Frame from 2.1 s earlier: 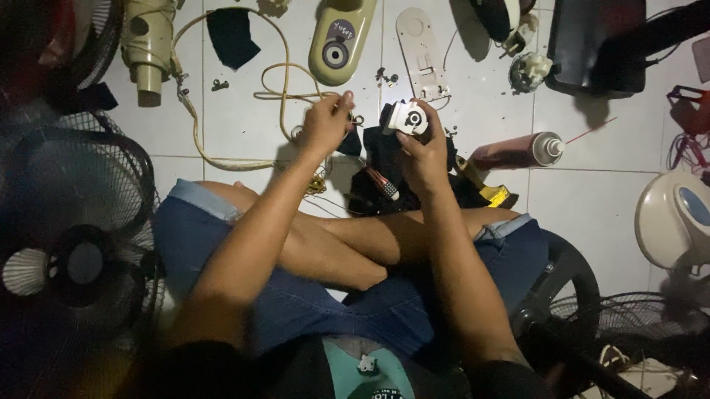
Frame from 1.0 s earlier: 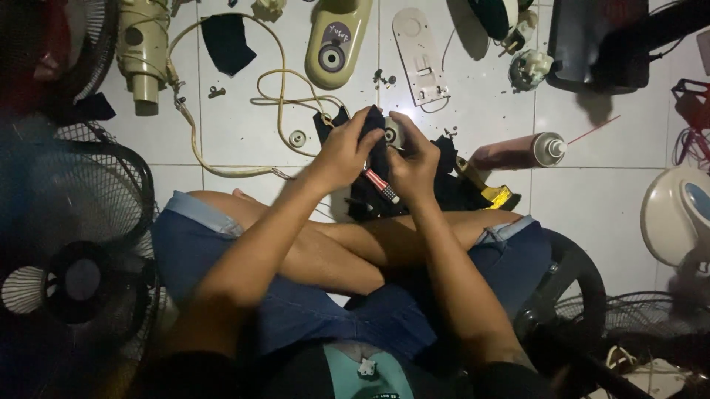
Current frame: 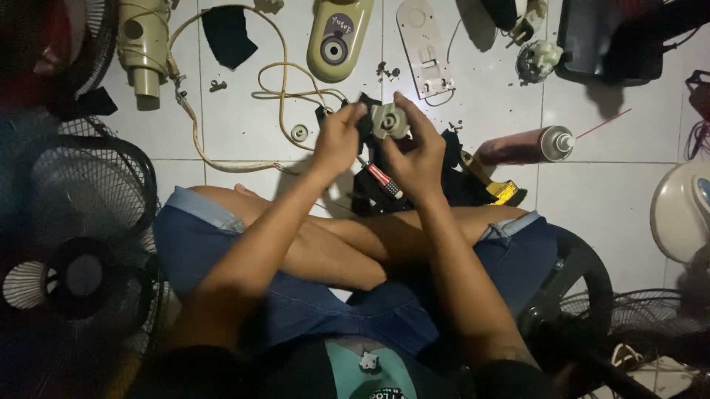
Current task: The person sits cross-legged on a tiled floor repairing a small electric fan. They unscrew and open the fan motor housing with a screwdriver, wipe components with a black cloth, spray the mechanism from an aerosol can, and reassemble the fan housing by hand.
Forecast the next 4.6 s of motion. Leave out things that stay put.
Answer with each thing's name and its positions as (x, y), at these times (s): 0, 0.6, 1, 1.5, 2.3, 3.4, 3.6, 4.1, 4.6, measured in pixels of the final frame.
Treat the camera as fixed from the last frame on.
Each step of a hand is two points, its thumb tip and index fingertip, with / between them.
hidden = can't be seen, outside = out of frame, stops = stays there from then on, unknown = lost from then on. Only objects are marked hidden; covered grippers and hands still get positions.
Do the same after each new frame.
cream plastic fan gear housing: (389, 121) (397, 120) (402, 118) (403, 121) (394, 126) (397, 125) (388, 131) (369, 146) (379, 144)
black wiping cloth: (365, 116) (368, 121) (352, 119) (375, 125) (365, 126) (356, 133) (358, 129) (357, 133) (362, 126)
left hand: (359, 111)/(371, 112) (371, 129)/(379, 124) (345, 104)/(367, 90) (369, 120)/(392, 90) (377, 118)/(384, 114) (371, 135)/(381, 117) (374, 120)/(377, 123) (361, 95)/(357, 108) (370, 134)/(370, 130)
right hand: (382, 133)/(400, 97) (391, 134)/(409, 97) (396, 129)/(419, 96) (394, 130)/(421, 96) (383, 136)/(409, 104) (388, 138)/(414, 100) (378, 144)/(402, 108) (358, 161)/(367, 125) (373, 152)/(380, 119)

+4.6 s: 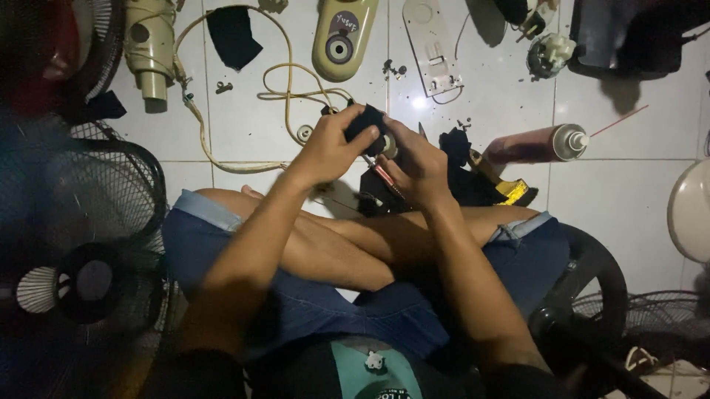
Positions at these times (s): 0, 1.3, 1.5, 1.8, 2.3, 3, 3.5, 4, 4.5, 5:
cream plastic fan gear housing: (384, 143) (397, 134) (393, 129) (392, 129) (394, 131) (390, 130) (394, 125) (400, 133) (400, 150) (409, 152)
black wiping cloth: (367, 125) (367, 136) (362, 134) (365, 131) (368, 128) (337, 116) (359, 121) (360, 128) (368, 141) (385, 156)
left hand: (375, 132)/(376, 129) (375, 138)/(386, 111) (381, 134)/(379, 108) (385, 138)/(382, 105) (384, 135)/(395, 114) (329, 88)/(361, 81) (376, 131)/(374, 107) (377, 126)/(377, 124) (378, 145)/(375, 117) (389, 161)/(395, 139)
right hand: (378, 151)/(385, 118) (384, 146)/(414, 126) (387, 152)/(408, 124) (392, 145)/(404, 128) (393, 143)/(395, 130) (399, 139)/(406, 125) (398, 137)/(408, 126) (394, 138)/(404, 121) (421, 140)/(393, 122) (426, 142)/(399, 123)

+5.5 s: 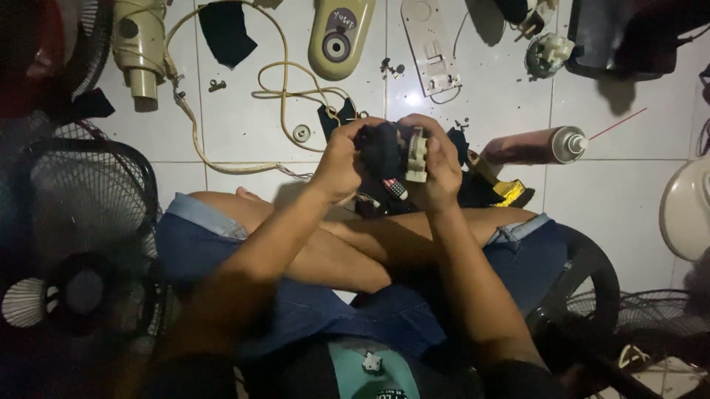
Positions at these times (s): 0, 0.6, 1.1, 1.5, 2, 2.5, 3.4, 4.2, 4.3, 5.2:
cream plastic fan gear housing: (417, 155) (425, 161) (414, 155) (411, 156) (416, 158) (423, 162) (412, 163) (409, 235) (410, 252) (383, 322)
black wiping cloth: (379, 152) (381, 162) (391, 160) (386, 164) (376, 160) (373, 164) (388, 177) (352, 240) (356, 268) (323, 376)
left hand: (394, 156)/(396, 133) (402, 174)/(399, 149) (386, 157)/(393, 142) (387, 167)/(395, 151) (390, 168)/(395, 148) (384, 153)/(403, 143) (382, 167)/(404, 150) (369, 260)/(389, 208) (355, 261)/(396, 230) (347, 391)/(357, 336)
right hand: (432, 139)/(399, 122) (441, 141)/(404, 129) (428, 141)/(398, 119) (426, 148)/(404, 126) (438, 140)/(407, 120) (445, 140)/(407, 126) (420, 171)/(418, 145) (422, 244)/(432, 223) (425, 261)/(429, 235) (399, 289)/(376, 259)

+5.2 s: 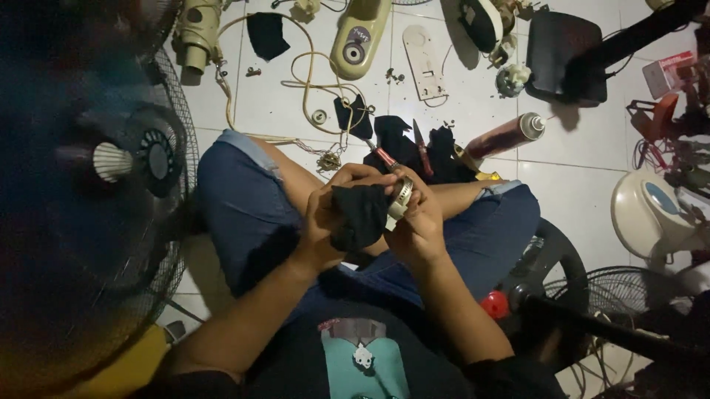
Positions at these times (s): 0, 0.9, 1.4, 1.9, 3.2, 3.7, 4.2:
cream plastic fan gear housing: (401, 201) (361, 104) (362, 116) (367, 107) (382, 114) stops
black wiping cloth: (359, 216) (332, 103) (335, 122) (337, 113) (358, 123) (362, 118) (365, 123)
red-handled knife: (422, 149) (417, 145) (415, 144) (479, 114) (468, 131) (468, 143) (459, 157)
left hand: (380, 226)/(388, 180) (325, 90)/(361, 77) (341, 85)/(367, 99) (350, 94)/(369, 90) (364, 114)/(382, 98) (355, 116)/(384, 98) (360, 98)/(383, 99)
right hand: (408, 193)/(388, 173) (414, 109)/(413, 106) (413, 146)/(426, 149) (472, 155)/(465, 105) (444, 134)/(469, 112) (436, 138)/(458, 129) (428, 149)/(449, 138)

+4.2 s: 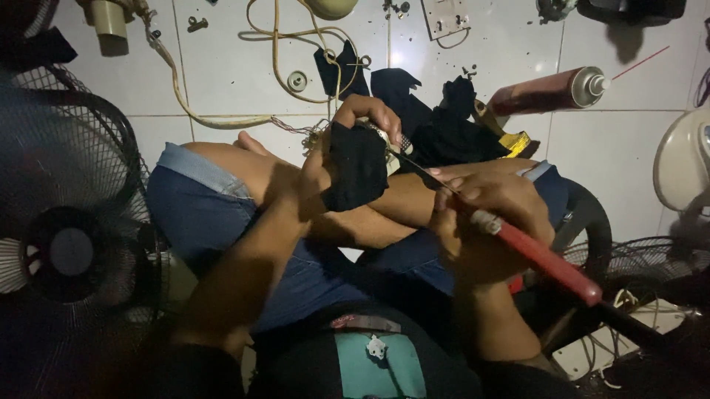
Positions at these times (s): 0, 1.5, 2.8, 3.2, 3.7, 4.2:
black wiping cloth: (356, 167) (356, 177) (357, 177) (361, 182) (363, 187) (360, 189)
red-handled knife: (488, 223) (508, 171) (476, 241) (482, 234) (480, 237) (508, 177)
left hand: (349, 133)/(383, 127) (365, 144)/(386, 138) (349, 148)/(384, 136) (346, 189)/(389, 131) (331, 190)/(375, 143) (359, 171)/(380, 147)
right hand: (444, 197)/(476, 195) (438, 167)/(457, 158) (413, 185)/(417, 188) (420, 183)/(436, 178) (415, 184)/(436, 182) (436, 176)/(459, 168)

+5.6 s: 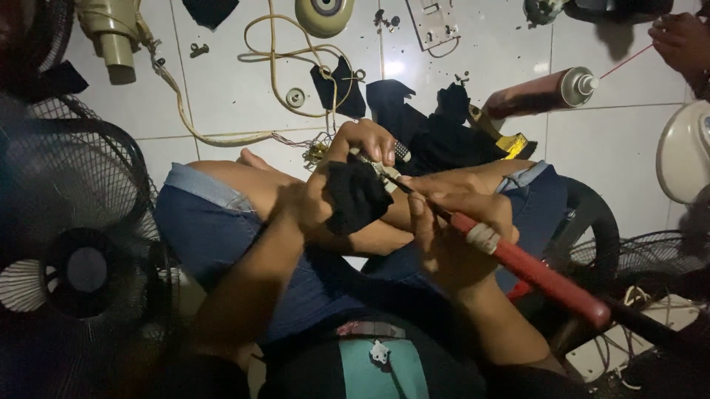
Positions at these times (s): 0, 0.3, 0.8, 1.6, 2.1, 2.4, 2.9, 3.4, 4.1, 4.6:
cream plastic fan gear housing: (380, 171) (382, 170) (375, 167) (383, 179) (384, 174) (380, 172) (378, 170) (381, 172) (371, 163) (357, 158)
black wiping cloth: (356, 196) (358, 196) (355, 196) (354, 197) (355, 194) (357, 194) (356, 195) (354, 197) (336, 170) (321, 160)
red-handled knife: (484, 238) (479, 245) (501, 197) (500, 187) (496, 238) (488, 237) (501, 176) (503, 196) (504, 101) (406, 120)
left hand: (329, 197)/(382, 151) (323, 213)/(379, 155) (326, 203)/(382, 157) (370, 205)/(379, 159) (344, 153)/(377, 154) (322, 207)/(377, 154) (372, 187)/(380, 163) (382, 188)/(379, 163) (315, 120)/(374, 133) (324, 146)/(359, 140)
right hand: (417, 190)/(449, 189) (413, 198)/(446, 198) (424, 183)/(453, 174) (436, 179)/(459, 180) (419, 204)/(456, 199) (419, 195)/(440, 196) (411, 172)/(432, 166) (430, 195)/(456, 182) (469, 121)/(474, 106) (445, 106)/(457, 98)

